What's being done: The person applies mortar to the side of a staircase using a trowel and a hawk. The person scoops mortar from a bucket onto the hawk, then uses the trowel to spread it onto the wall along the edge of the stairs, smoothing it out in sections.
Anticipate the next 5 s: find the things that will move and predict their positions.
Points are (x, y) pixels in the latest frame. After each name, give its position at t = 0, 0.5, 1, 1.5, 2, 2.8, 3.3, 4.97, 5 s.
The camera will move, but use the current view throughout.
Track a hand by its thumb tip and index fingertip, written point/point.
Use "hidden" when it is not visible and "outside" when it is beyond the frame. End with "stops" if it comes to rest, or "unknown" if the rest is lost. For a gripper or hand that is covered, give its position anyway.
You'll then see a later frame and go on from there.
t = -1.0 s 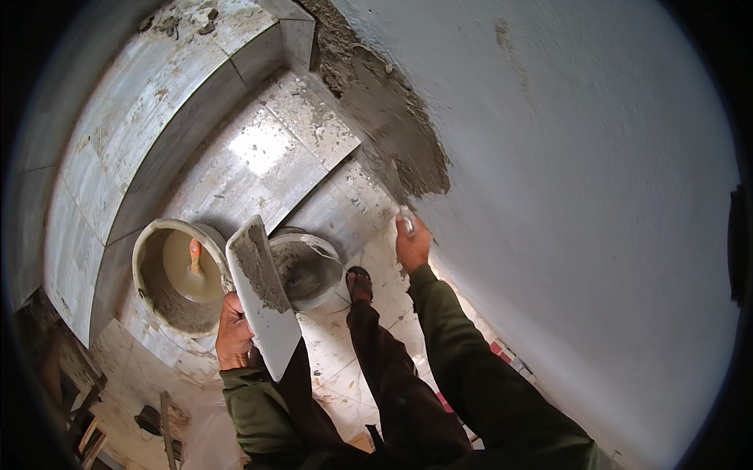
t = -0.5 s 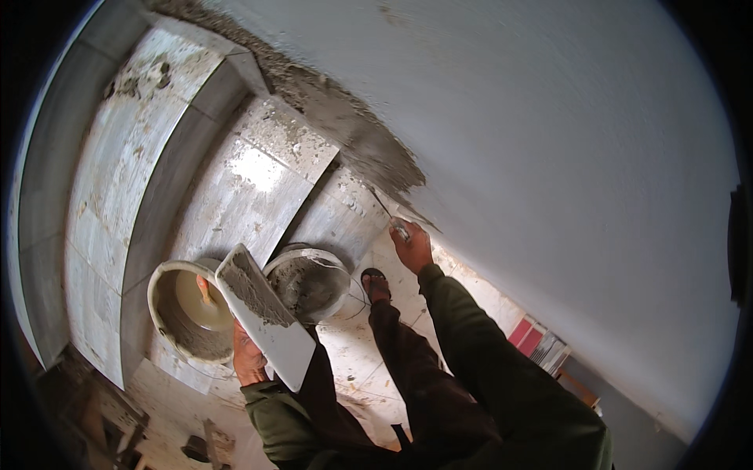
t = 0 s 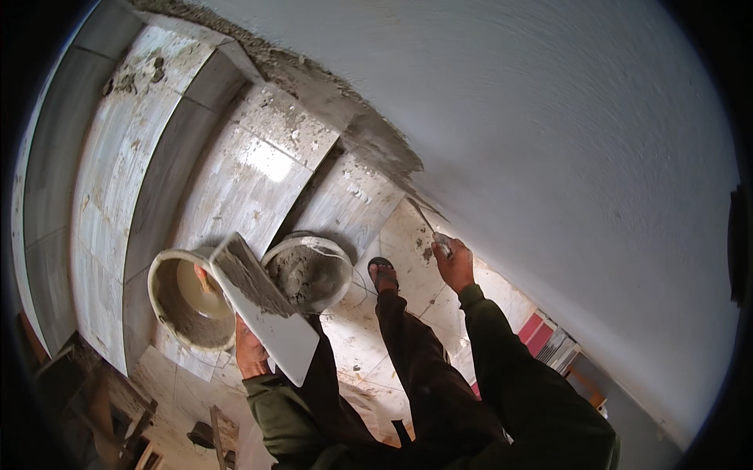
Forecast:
small metal trowel: (427, 223) (339, 265) (302, 285) (325, 283) (401, 211) (404, 200) (410, 187) (417, 211) (422, 220)
white rectangular plastering hawk: (265, 308) (258, 380) (292, 408) (292, 406) (302, 407) (328, 404) (333, 404) (302, 409) (302, 409)
left hand: (260, 321)/(251, 300) (252, 395)/(254, 381) (283, 419)/(288, 411) (286, 413)/(289, 406) (288, 413)/(295, 407) (321, 412)/(321, 405) (326, 413)/(326, 406) (291, 416)/(295, 407) (292, 416)/(296, 408)
right hand: (434, 245)/(438, 237) (359, 284)/(358, 275) (332, 297)/(327, 289) (339, 308)/(348, 299) (404, 224)/(407, 234) (411, 207)/(412, 216) (430, 197)/(430, 209) (415, 218)/(420, 236) (416, 223)/(421, 241)

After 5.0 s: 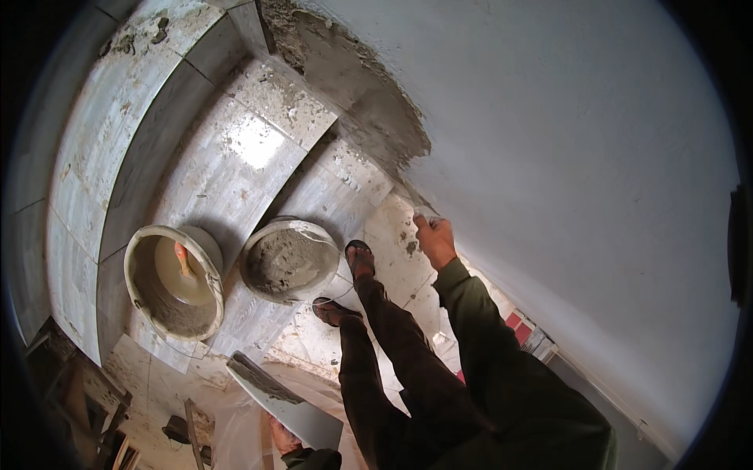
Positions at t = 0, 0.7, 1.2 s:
small metal trowel: (418, 209) (419, 205) (375, 168)
left hand: (275, 410)/(278, 401) (284, 407)/(285, 398) (282, 397)/(286, 391)
right hand: (412, 212)/(416, 231) (419, 216)/(424, 234) (379, 182)/(377, 196)

